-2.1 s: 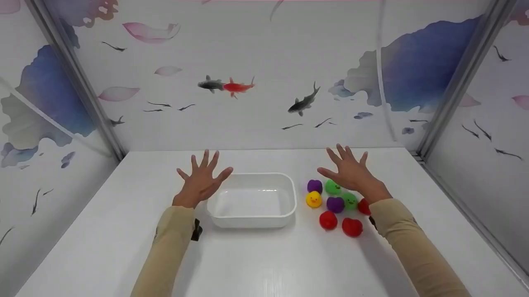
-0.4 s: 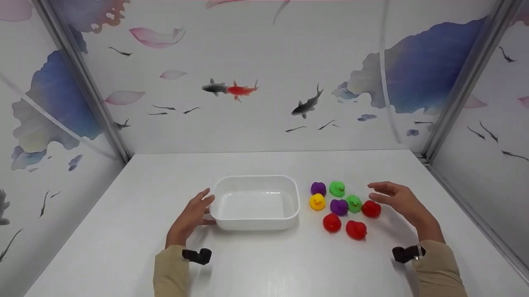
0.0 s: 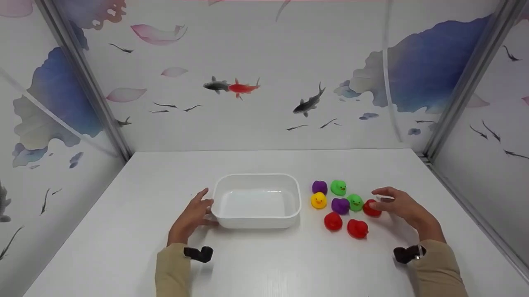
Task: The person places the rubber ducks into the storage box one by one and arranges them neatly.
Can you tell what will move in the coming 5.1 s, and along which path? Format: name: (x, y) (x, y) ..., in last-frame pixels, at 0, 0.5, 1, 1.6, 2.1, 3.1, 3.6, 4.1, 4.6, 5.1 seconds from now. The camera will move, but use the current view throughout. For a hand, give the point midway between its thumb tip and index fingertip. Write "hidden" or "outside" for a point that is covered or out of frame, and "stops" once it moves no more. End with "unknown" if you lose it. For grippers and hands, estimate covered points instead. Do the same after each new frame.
red rubber duck: (372, 208) (372, 208) (372, 208) (371, 199) (363, 191) (327, 187) (303, 190) (283, 183) (262, 180) (244, 181)
right hand: (372, 200) (372, 204) (370, 205) (369, 196) (362, 189) (327, 183) (306, 189) (286, 180) (264, 178) (247, 179)

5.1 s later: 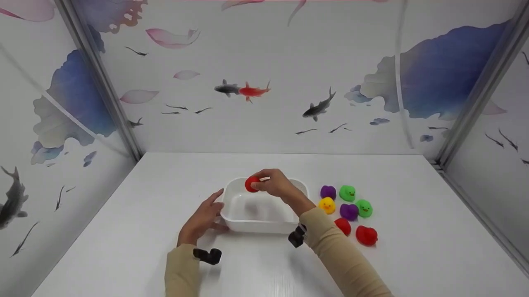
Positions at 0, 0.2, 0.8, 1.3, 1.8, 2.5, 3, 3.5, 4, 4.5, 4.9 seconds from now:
red rubber duck: (253, 184) (250, 186) (241, 191) (241, 197) stops
right hand: (255, 182) (252, 184) (243, 190) (244, 196) (245, 192) (278, 185) (318, 173) (337, 174) (351, 178) (352, 182) (352, 186)

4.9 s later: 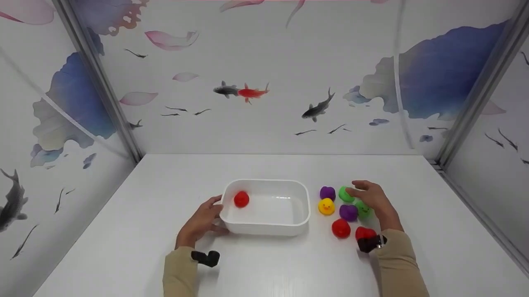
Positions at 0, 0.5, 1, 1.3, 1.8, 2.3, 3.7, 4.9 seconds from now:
green rubber duck: (346, 194) (347, 194) (348, 194) (349, 190) (342, 181) (329, 180) (288, 185) (260, 194)
right hand: (352, 187) (350, 190) (353, 190) (352, 185) (347, 177) (333, 177) (291, 182) (263, 192)

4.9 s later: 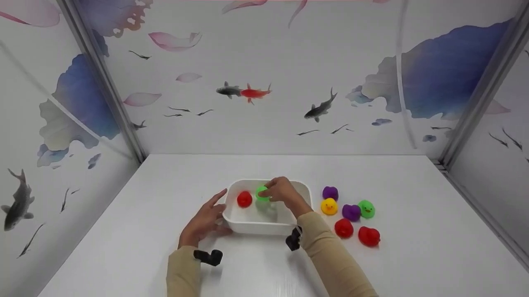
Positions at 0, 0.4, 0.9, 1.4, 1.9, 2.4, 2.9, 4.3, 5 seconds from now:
purple rubber duck: (330, 193) (330, 193) (330, 193) (330, 193) (330, 193) (330, 193) (330, 193) (333, 192) (321, 184)
right hand: (266, 192) (265, 198) (264, 198) (273, 194) (296, 188) (317, 183) (335, 183) (336, 190) (323, 180)

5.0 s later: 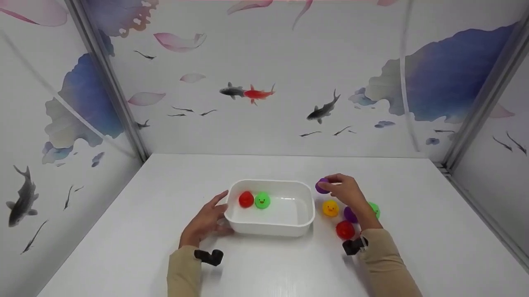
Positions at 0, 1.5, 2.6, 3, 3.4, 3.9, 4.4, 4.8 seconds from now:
purple rubber duck: (323, 186) (277, 190) (279, 201) stops
right hand: (325, 182) (281, 188) (282, 200) (285, 192) (304, 190) (347, 185) (376, 183) (381, 191)

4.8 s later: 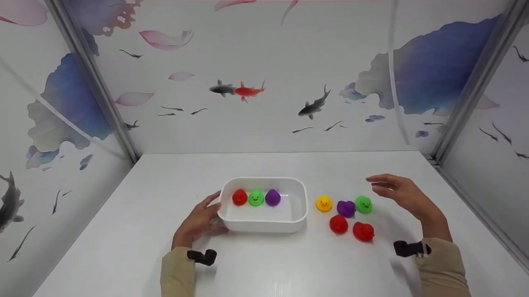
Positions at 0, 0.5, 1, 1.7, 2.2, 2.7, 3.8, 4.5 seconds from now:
green rubber duck: (364, 205) (364, 205) (364, 205) (363, 205) (359, 193) (340, 186) (295, 185) (288, 194)
right hand: (372, 184) (369, 192) (367, 199) (365, 204) (360, 190) (341, 184) (298, 184) (293, 192)

